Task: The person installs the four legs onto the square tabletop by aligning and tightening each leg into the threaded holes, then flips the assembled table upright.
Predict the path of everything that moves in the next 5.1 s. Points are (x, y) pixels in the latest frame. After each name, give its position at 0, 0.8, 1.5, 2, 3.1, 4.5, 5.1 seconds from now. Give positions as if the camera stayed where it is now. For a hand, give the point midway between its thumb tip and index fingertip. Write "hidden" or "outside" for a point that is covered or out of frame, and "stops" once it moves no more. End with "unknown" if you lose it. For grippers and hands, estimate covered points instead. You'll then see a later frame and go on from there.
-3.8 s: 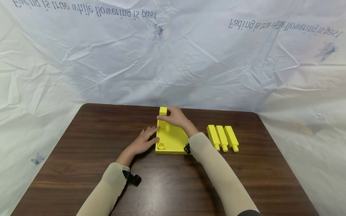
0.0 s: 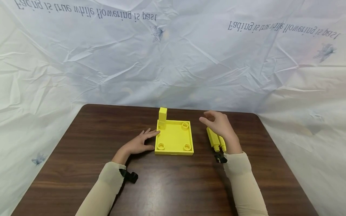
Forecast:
right hand: (203, 116) (210, 124) (210, 128) (210, 129) (210, 131) (208, 130) (211, 127)

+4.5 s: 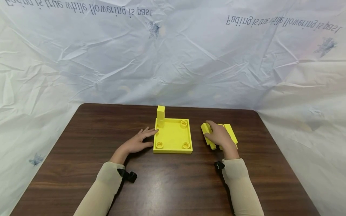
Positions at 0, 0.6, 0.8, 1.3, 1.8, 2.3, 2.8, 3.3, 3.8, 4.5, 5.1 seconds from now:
yellow square table leg: (208, 135) (210, 133) (210, 133) (210, 132) (209, 132) (209, 131) (207, 130) (207, 130) (204, 130) (200, 129) (197, 128)
right hand: (207, 128) (210, 125) (210, 124) (209, 124) (210, 124) (209, 123) (208, 122) (207, 121) (205, 121) (201, 121) (199, 119)

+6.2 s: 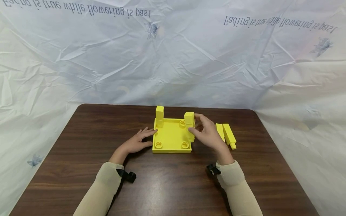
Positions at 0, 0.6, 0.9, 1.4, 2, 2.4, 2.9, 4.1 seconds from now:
yellow square table leg: (189, 126) (188, 125) (185, 126) (183, 124) (177, 124) (173, 125) (166, 128) (161, 132)
right hand: (190, 123) (189, 123) (187, 123) (184, 122) (178, 122) (174, 122) (167, 126) (162, 131)

